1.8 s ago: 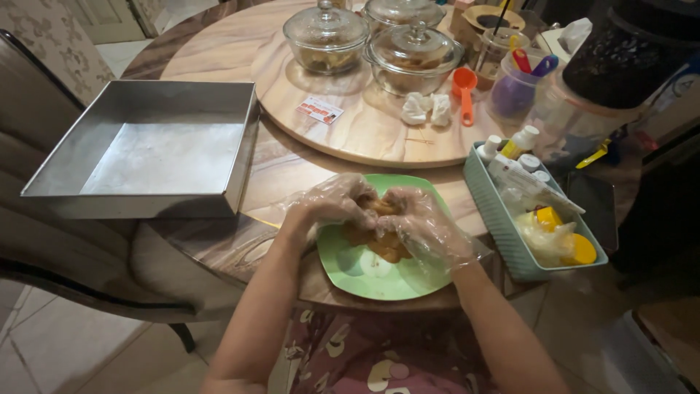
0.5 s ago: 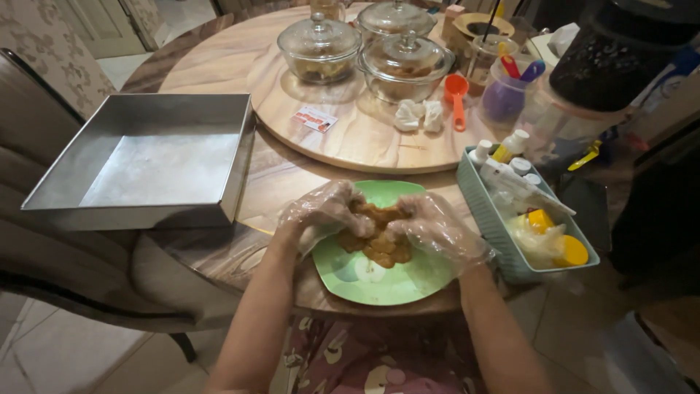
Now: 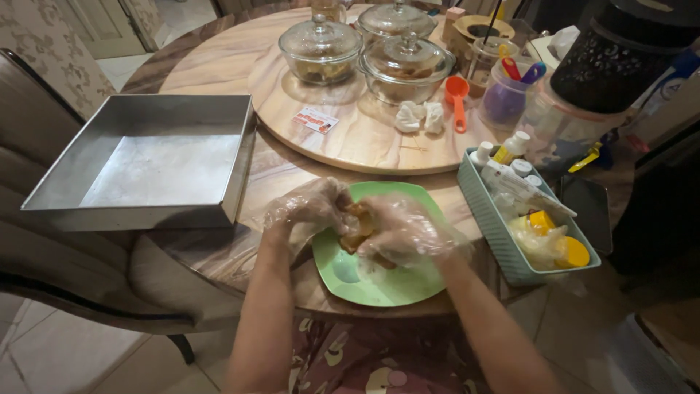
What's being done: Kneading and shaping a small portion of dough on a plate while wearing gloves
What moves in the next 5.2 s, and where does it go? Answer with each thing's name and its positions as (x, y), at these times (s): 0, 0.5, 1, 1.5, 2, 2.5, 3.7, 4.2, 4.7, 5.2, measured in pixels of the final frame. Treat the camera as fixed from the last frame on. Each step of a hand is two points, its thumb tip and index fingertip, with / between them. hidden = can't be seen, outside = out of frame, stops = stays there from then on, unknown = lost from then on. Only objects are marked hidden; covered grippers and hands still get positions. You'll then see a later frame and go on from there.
brown dough: (360, 227) (365, 222) (383, 201) (372, 230) (370, 242) (371, 250) (372, 249) (374, 246) (372, 230) (373, 226)
left hand: (345, 236)/(347, 219) (347, 229)/(350, 208) (363, 238)/(366, 224) (362, 219)/(359, 212) (316, 207)/(319, 191) (329, 214)/(331, 202) (335, 242)/(331, 239) (343, 239)/(336, 242) (357, 241)/(350, 226) (347, 278)/(371, 258)
right hand: (352, 255)/(352, 213) (348, 237)/(343, 218) (357, 210)/(354, 179) (363, 227)/(361, 212) (358, 258)/(364, 238) (370, 244)/(363, 233) (366, 247)/(360, 211) (369, 231)/(361, 229) (361, 214)/(363, 205) (377, 231)/(363, 207)

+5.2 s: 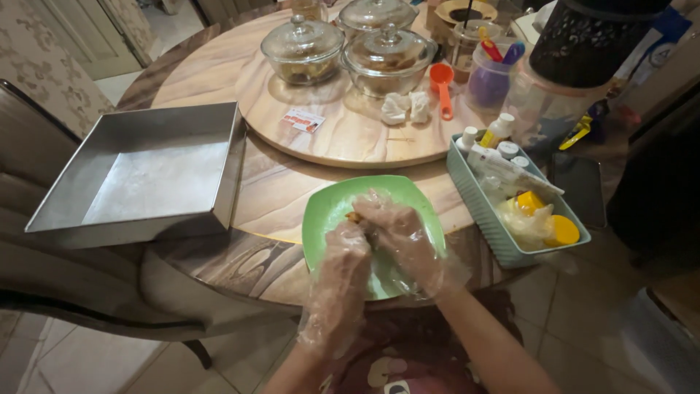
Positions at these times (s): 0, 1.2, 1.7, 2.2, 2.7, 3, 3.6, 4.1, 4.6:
left hand: (343, 276)/(365, 255) (369, 243)/(364, 239) (359, 257)/(369, 236) (352, 238)/(348, 205) (424, 266)/(428, 233) (416, 251)/(431, 243) (429, 289)/(443, 267) (374, 248)/(341, 231) (390, 249)/(362, 224)
right hand: (364, 228)/(351, 206) (374, 223)/(367, 213) (392, 240)/(386, 227) (378, 236)/(366, 217) (378, 212)/(366, 199) (367, 193)/(372, 154) (336, 205)/(343, 161) (355, 233)/(345, 214) (340, 213)/(342, 217)

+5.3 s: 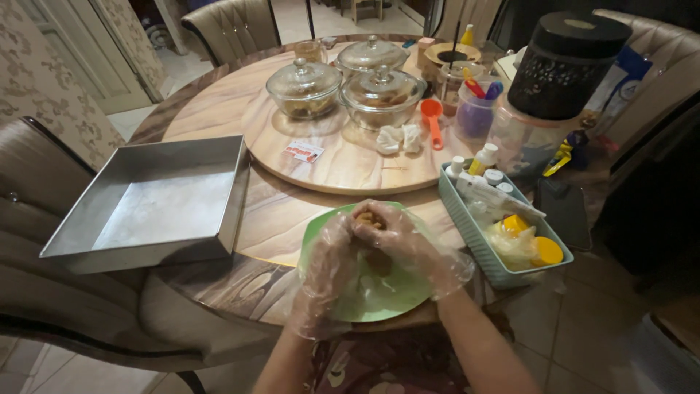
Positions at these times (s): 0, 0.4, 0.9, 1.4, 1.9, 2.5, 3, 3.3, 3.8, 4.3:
brown dough: (372, 236) (374, 248) (372, 246) (366, 248) (362, 244) (366, 257) (360, 249) (360, 252) (354, 259) (356, 251)
left hand: (360, 235)/(354, 230) (362, 248)/(360, 236) (363, 241)/(357, 236) (365, 254)/(360, 249) (358, 258)/(358, 256) (359, 251)/(356, 243) (353, 255)/(354, 253) (337, 246)/(333, 221) (341, 239)/(330, 221) (354, 249)/(354, 237)
right hand: (347, 232)/(342, 218) (354, 217)/(351, 220) (364, 234)/(352, 225) (352, 246)/(350, 222) (345, 250)/(344, 224) (347, 241)/(343, 232) (370, 253)/(350, 237) (348, 264)/(338, 235) (353, 252)/(356, 251) (350, 247)/(350, 240)

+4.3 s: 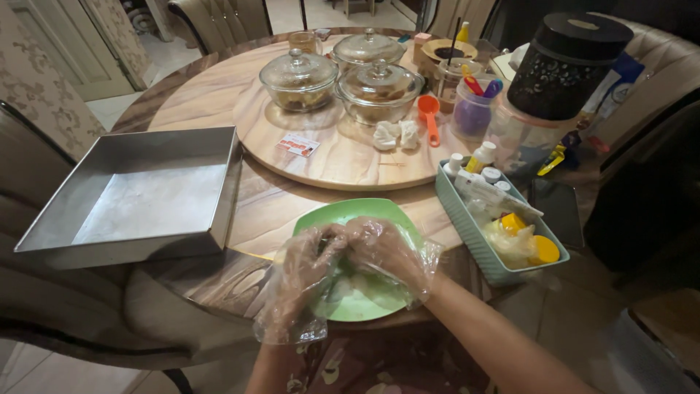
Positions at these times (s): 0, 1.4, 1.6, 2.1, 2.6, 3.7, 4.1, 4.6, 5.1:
left hand: (350, 252)/(349, 239) (345, 276)/(333, 265) (356, 272)/(338, 261) (339, 262)/(330, 272) (327, 278)/(326, 287) (373, 271)/(346, 248) (362, 270)/(344, 259) (311, 257)/(315, 252) (353, 271)/(332, 221)
right hand: (344, 249)/(343, 241) (398, 261)/(385, 234) (373, 268)/(370, 246) (387, 251)/(375, 227) (327, 265)/(340, 256) (368, 270)/(357, 230) (362, 274)/(343, 230) (338, 282)/(338, 260) (344, 278)/(325, 232)

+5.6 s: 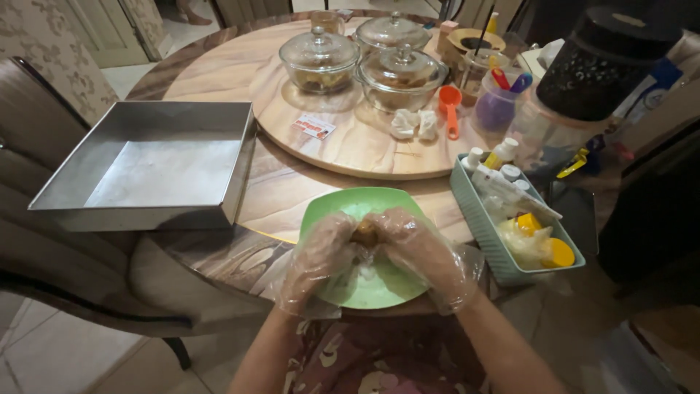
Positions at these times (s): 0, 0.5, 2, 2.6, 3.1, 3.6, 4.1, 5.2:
left hand: (359, 250)/(355, 246) (359, 247)/(350, 243) (345, 235)/(340, 242) (362, 244)/(352, 245) (358, 249)/(356, 249) (352, 251)/(348, 250) (323, 232)/(327, 235) (357, 253)/(345, 244)
right hand: (377, 248)/(371, 224) (345, 250)/(340, 217) (375, 247)/(362, 212) (359, 241)/(351, 223) (358, 236)/(356, 220) (362, 246)/(366, 228) (343, 269)/(346, 216) (332, 235)/(337, 217)

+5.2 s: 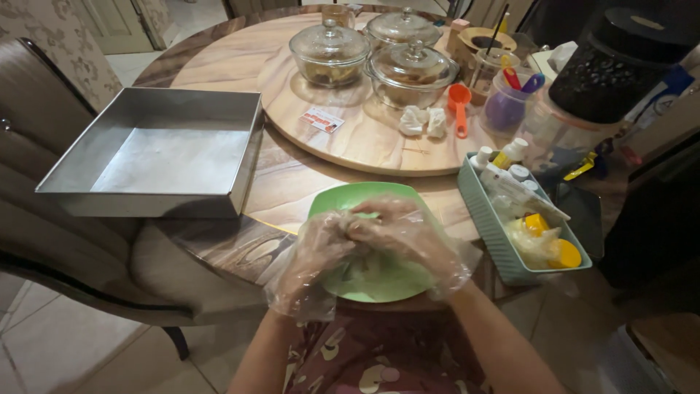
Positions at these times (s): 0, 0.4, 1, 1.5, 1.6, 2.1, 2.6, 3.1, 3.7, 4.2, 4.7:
brown dough: (364, 235) (356, 230) (374, 203) (363, 223) (368, 221) (363, 236) (359, 240) (360, 242) (369, 231) (373, 228) (372, 234)
left hand: (366, 247)/(353, 238) (347, 239)/(352, 241) (367, 237)/(359, 212) (375, 251)/(371, 222) (377, 249)/(372, 225) (377, 246)/(365, 238) (343, 244)/(343, 212) (351, 240)/(350, 212) (361, 245)/(361, 223) (365, 239)/(360, 228) (367, 242)/(363, 239)
right hand: (344, 228)/(347, 210) (346, 254)/(342, 219) (362, 217)/(356, 193) (342, 226)/(339, 213) (342, 219)/(345, 208) (343, 226)/(365, 242) (337, 237)/(357, 244) (332, 233)/(351, 224) (372, 250)/(367, 216) (367, 246)/(367, 196) (365, 253)/(360, 218)

